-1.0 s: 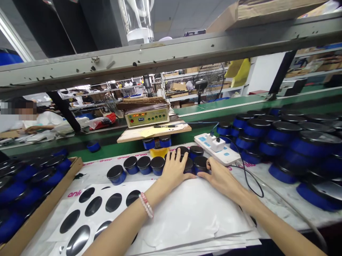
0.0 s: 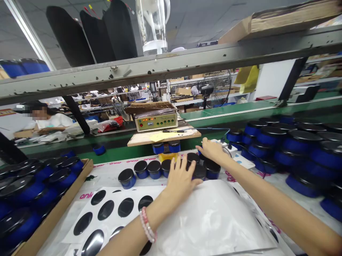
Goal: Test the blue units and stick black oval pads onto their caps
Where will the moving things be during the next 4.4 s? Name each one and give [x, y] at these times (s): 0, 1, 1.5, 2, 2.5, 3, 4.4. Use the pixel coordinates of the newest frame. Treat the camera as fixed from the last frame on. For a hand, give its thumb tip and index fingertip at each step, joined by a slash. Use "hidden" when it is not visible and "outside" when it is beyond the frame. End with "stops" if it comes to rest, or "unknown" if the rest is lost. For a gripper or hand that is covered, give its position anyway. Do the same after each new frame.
black test cable: hidden hidden hidden [237, 167] [233, 173] hidden hidden
blue unit with black cap: [127, 178] [127, 178] [127, 178] [144, 184] [156, 179] stops
blue unit with black cap: [154, 169] [152, 168] [175, 176] [173, 181] [174, 181] [171, 185] hidden
blue unit with black cap: [167, 167] [167, 167] [167, 167] [167, 167] [167, 167] [167, 167] [151, 158]
left hand: [199, 180]/[193, 161] [155, 176]/[152, 162] [176, 190]/[174, 167] [147, 189]/[145, 171] [140, 175]/[139, 158] [141, 179]/[142, 163] [132, 178]/[140, 165]

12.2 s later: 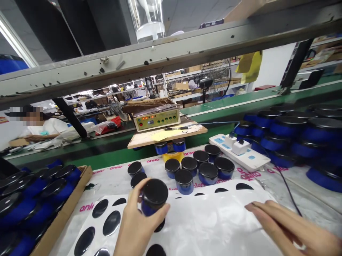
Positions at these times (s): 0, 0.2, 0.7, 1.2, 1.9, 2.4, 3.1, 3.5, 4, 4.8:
black test cable: hidden hidden hidden hidden [289, 181] [250, 197] [220, 185] [221, 186] [234, 189] [241, 183]
blue unit with black cap: [224, 168] [224, 168] [224, 168] [224, 168] [217, 168] [230, 161] stops
blue unit with black cap: [154, 196] [166, 181] [166, 181] [166, 181] [166, 181] [166, 181] [166, 181] [166, 181] [166, 181] [185, 177]
blue unit with black cap: [138, 181] [138, 181] [141, 184] [128, 185] [124, 182] stops
blue unit with black cap: [184, 181] [184, 181] [184, 181] [184, 181] [184, 179] [173, 166] [172, 150] [172, 151] [140, 164] [137, 164]
blue unit with black cap: [208, 174] [208, 174] [208, 174] [208, 174] [202, 177] stops
blue unit with black cap: [213, 152] [213, 152] [213, 152] [213, 152] [213, 152] [213, 152] [213, 152] [213, 152] [213, 152] [197, 153]
blue unit with black cap: [189, 166] [189, 166] [189, 166] [189, 166] [189, 166] [189, 166] hidden hidden [185, 164] [184, 161]
left hand: [167, 202]/[154, 180] [173, 187]/[167, 170] [147, 169]/[139, 160] [141, 165]/[138, 157] [210, 194]/[202, 164] [178, 176]/[172, 156] [179, 160]/[172, 144] [179, 161]/[172, 147] [143, 167]/[141, 156] [193, 186]/[187, 163]

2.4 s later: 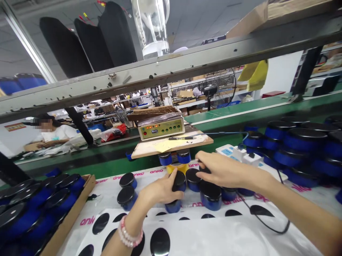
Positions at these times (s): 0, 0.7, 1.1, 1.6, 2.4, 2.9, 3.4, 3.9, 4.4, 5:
black test cable: [270, 228] [231, 211] [232, 212] [249, 215] [257, 207] [267, 210] [237, 211] [239, 212] [244, 203] [274, 183]
blue unit with black cap: [173, 203] [173, 203] [173, 203] [173, 203] [191, 195] stops
blue unit with black cap: [178, 181] [176, 165] [177, 168] [144, 178] stops
blue unit with black cap: hidden hidden hidden hidden hidden [171, 174] [185, 173] [166, 177] [144, 197] [143, 195]
blue unit with black cap: [220, 165] [220, 165] [220, 165] [220, 165] [204, 166] [218, 162] hidden hidden hidden hidden
left hand: [183, 194]/[177, 170] [184, 176]/[177, 158] [184, 177]/[177, 162] [147, 181]/[145, 169] [201, 207]/[193, 179] [187, 182]/[185, 179] [196, 187]/[192, 159] [171, 189]/[172, 160] [151, 204]/[154, 183] [164, 192]/[165, 177]
right hand: [199, 173]/[203, 170] [177, 167]/[181, 162] [175, 162]/[175, 158] [187, 184]/[189, 178] [202, 171]/[202, 165] [219, 166]/[218, 159] [180, 174]/[189, 171] [181, 159]/[182, 152] [201, 138]/[212, 141] [250, 120]/[249, 122]

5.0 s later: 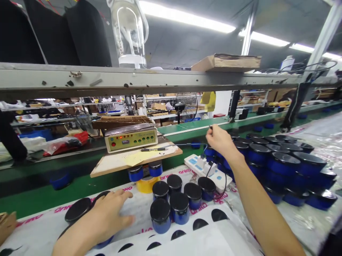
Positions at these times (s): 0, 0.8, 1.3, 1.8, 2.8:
black test cable: [224, 186] [213, 191] [224, 177] [226, 182] [218, 181]
blue unit with black cap: [212, 151] [189, 152] [148, 183] [146, 184] [145, 182]
left hand: [130, 216]/[133, 196] [156, 177]/[156, 162] [136, 165]/[155, 164] [151, 178]/[142, 163] [148, 194]/[147, 192]
right hand: [207, 135]/[206, 136] [190, 157]/[192, 141] [170, 174]/[173, 186] [167, 184]/[172, 192] [159, 177]/[158, 184]

